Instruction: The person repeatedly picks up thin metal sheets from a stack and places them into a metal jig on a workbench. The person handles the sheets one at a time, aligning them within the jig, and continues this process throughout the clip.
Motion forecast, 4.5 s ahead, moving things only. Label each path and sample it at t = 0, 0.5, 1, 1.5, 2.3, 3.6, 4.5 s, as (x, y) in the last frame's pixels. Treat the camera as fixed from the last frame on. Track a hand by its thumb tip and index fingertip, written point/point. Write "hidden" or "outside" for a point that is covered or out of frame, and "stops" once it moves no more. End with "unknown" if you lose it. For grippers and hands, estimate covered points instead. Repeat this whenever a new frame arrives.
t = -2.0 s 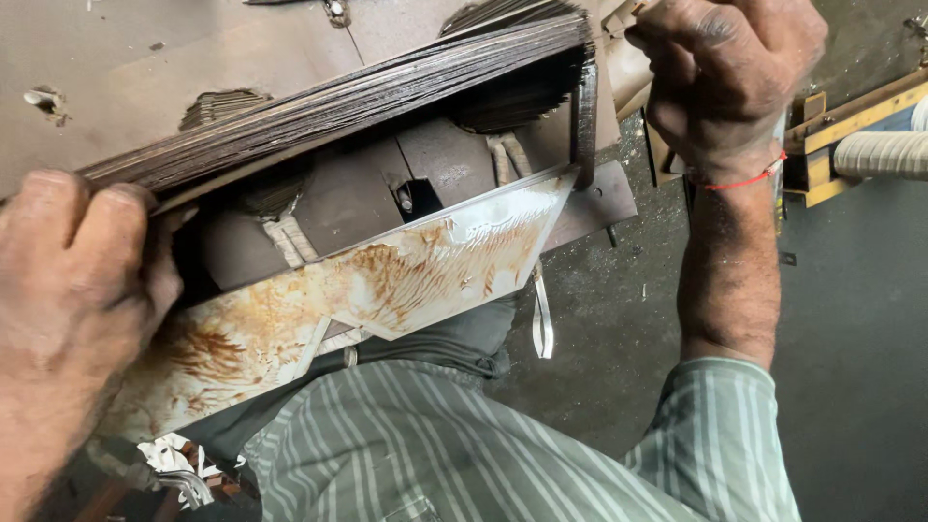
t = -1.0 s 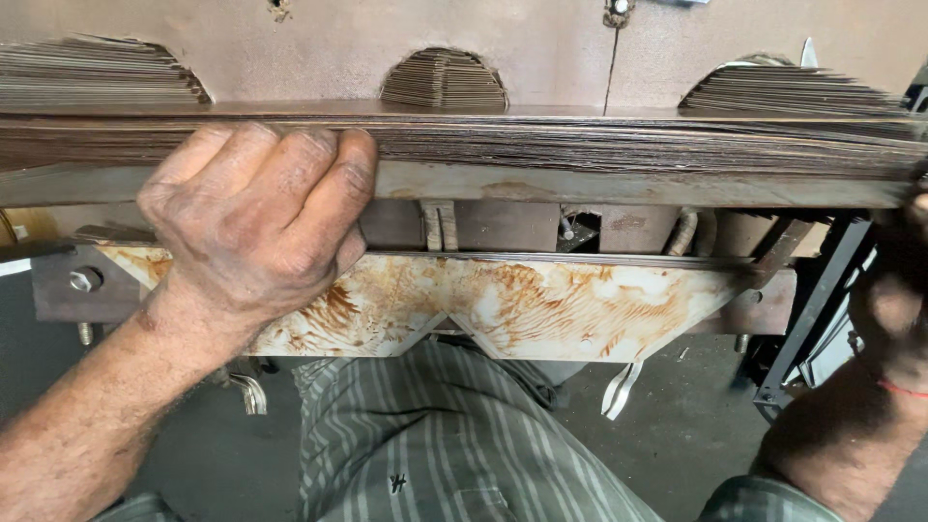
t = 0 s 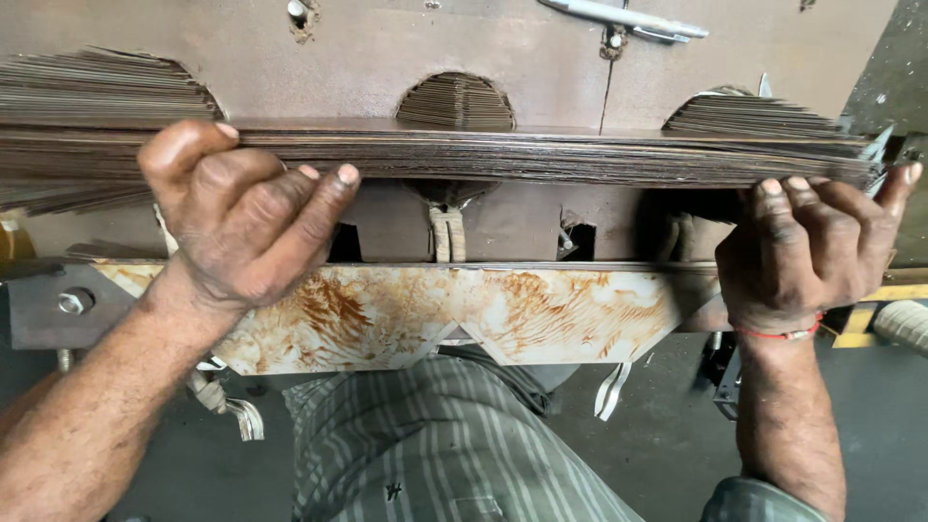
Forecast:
thin rust-stained metal lamination sheet: (457, 299) (457, 299) (457, 299) (454, 283) (381, 319) (84, 183) (67, 174)
left hand: (351, 188)/(342, 184) (341, 168)/(383, 159) (381, 258)/(394, 217) (422, 334)/(432, 240) (75, 318)/(67, 294) (69, 337)/outside (58, 314)/outside
right hand: (777, 197)/(768, 196) (728, 189)/(748, 182) (539, 303)/(551, 266) (491, 343)/(484, 282) (561, 258)/(595, 237) (159, 192)/(54, 147) (161, 175)/(20, 119)

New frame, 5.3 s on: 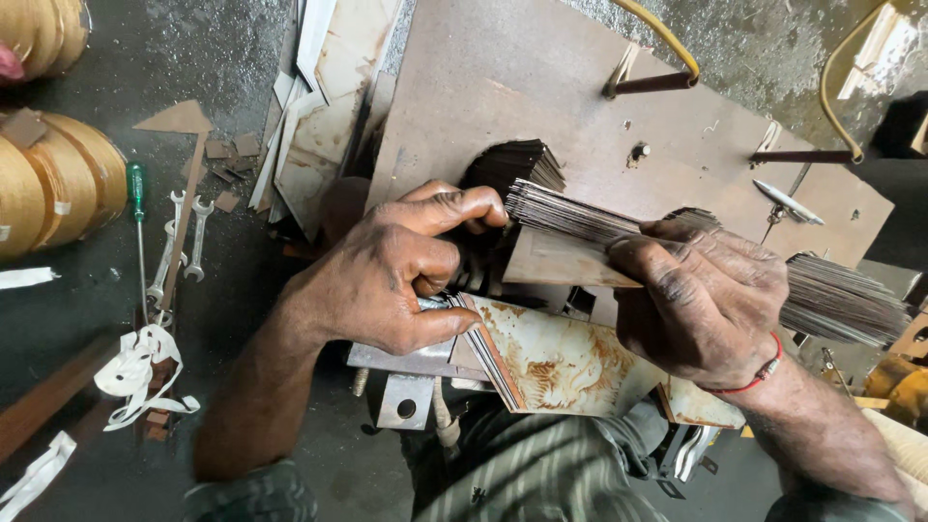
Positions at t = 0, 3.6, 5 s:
thin rust-stained metal lamination sheet: (580, 264) (667, 281) (691, 271)
right hand: (640, 269)/(626, 238) (794, 319)/(822, 316) (796, 319)/(798, 302)

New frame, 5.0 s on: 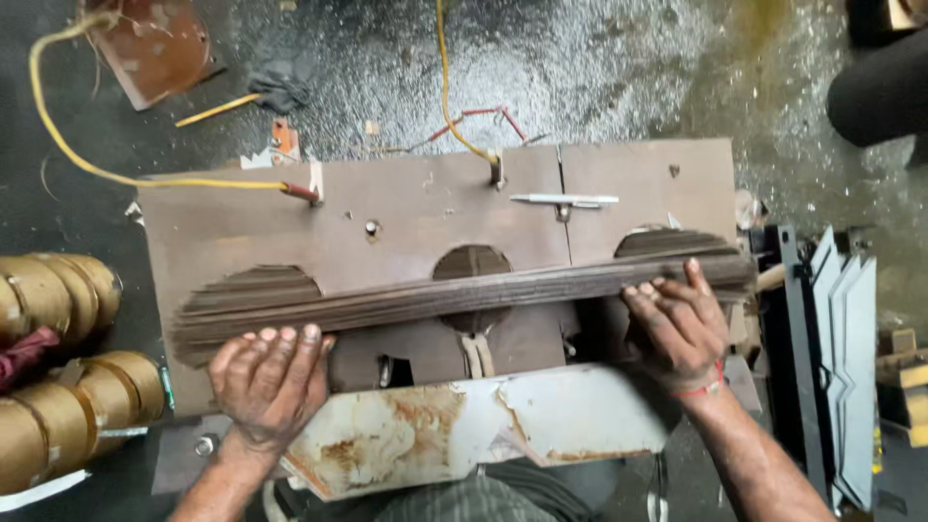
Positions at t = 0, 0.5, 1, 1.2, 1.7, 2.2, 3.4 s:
left hand: (317, 344)/(312, 332) (302, 325)/(309, 313) (319, 321)/(313, 317) (317, 319)/(313, 312) (291, 327)/(283, 320) (307, 329)/(285, 326) (432, 400)/(423, 353)
right hand: (640, 306)/(628, 288) (639, 301)/(620, 279) (639, 302)/(618, 279) (634, 305)/(616, 278) (642, 301)/(619, 281) (636, 299)/(617, 278) (502, 427)/(498, 375)

